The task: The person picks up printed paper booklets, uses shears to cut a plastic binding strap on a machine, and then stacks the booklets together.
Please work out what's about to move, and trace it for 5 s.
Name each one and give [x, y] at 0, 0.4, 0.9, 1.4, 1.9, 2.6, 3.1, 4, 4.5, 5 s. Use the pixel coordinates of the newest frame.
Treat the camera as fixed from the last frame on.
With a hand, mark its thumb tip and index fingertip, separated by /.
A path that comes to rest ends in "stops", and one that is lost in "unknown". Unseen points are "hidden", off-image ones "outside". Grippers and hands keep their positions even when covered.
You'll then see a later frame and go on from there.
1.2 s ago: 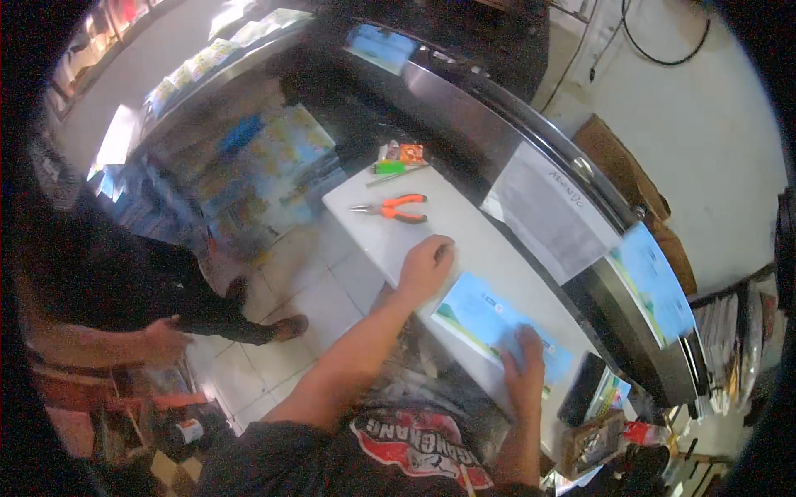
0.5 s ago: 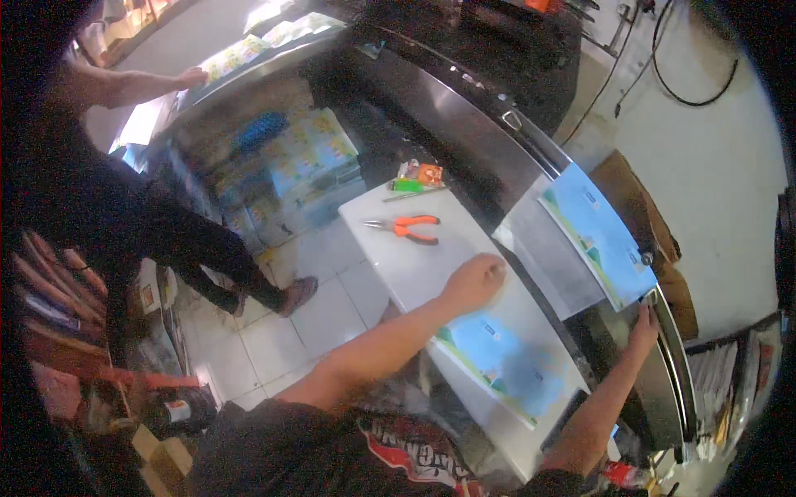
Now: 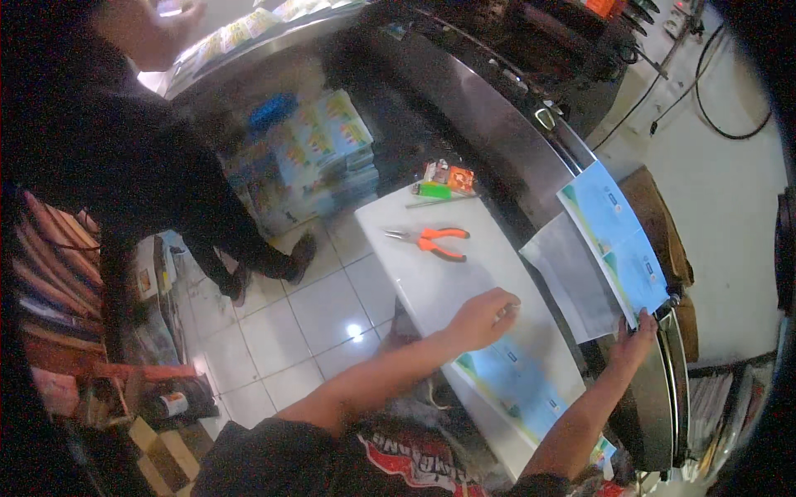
blue printed booklet: [614, 242] [635, 182] [496, 90] [496, 90] [496, 90] [496, 90] [496, 90] [483, 82] [443, 82] [429, 121]
blue printed booklet: [520, 389] [520, 389] [520, 389] [520, 389] [520, 389] [498, 399] [577, 329] [697, 169] [610, 216] [610, 222]
left hand: [514, 316]/[516, 304] [513, 316]/[516, 307] [515, 315]/[517, 305] [517, 309]/[517, 304] [518, 310]/[518, 305] [509, 307]/[511, 297] [487, 165]/[488, 161] [446, 69]/[447, 76] [398, 83]/[397, 83] [377, 117]/[400, 116]
right hand: [643, 310]/[645, 308] [678, 256]/[685, 247] [627, 303]/[635, 298] [573, 349]/[581, 341] [564, 358]/[570, 350] [498, 437]/[503, 419] [653, 360]/[659, 344] [721, 189]/[725, 182] [582, 253]/[588, 243] [578, 251]/[604, 224]

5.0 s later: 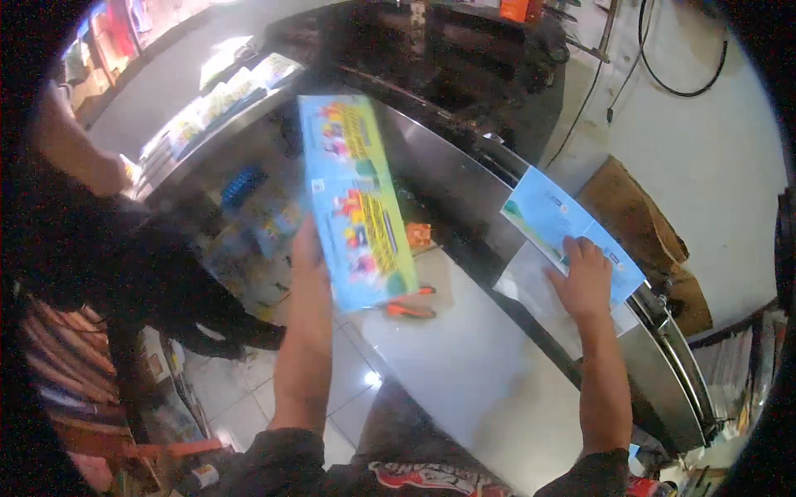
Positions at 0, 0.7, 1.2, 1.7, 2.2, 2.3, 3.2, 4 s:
blue printed booklet: [357, 199] [569, 422] [583, 444] [579, 449] [587, 444] [523, 480] outside [531, 458]
blue printed booklet: [572, 239] [589, 263] stops
left hand: [317, 198]/[341, 189] [530, 458]/[545, 434] [493, 403]/[491, 391] [498, 407]/[500, 399] [498, 427]/[494, 389] [499, 468]/[513, 423] [471, 450]/[489, 421] [532, 475]/[546, 425]
right hand: [547, 274]/[569, 239] [532, 450]/[551, 407] [592, 436]/[595, 410] [593, 436]/[595, 420] [561, 452]/[566, 438] [507, 471]/[530, 450] [528, 461]/[531, 452] [552, 444]/[564, 422]

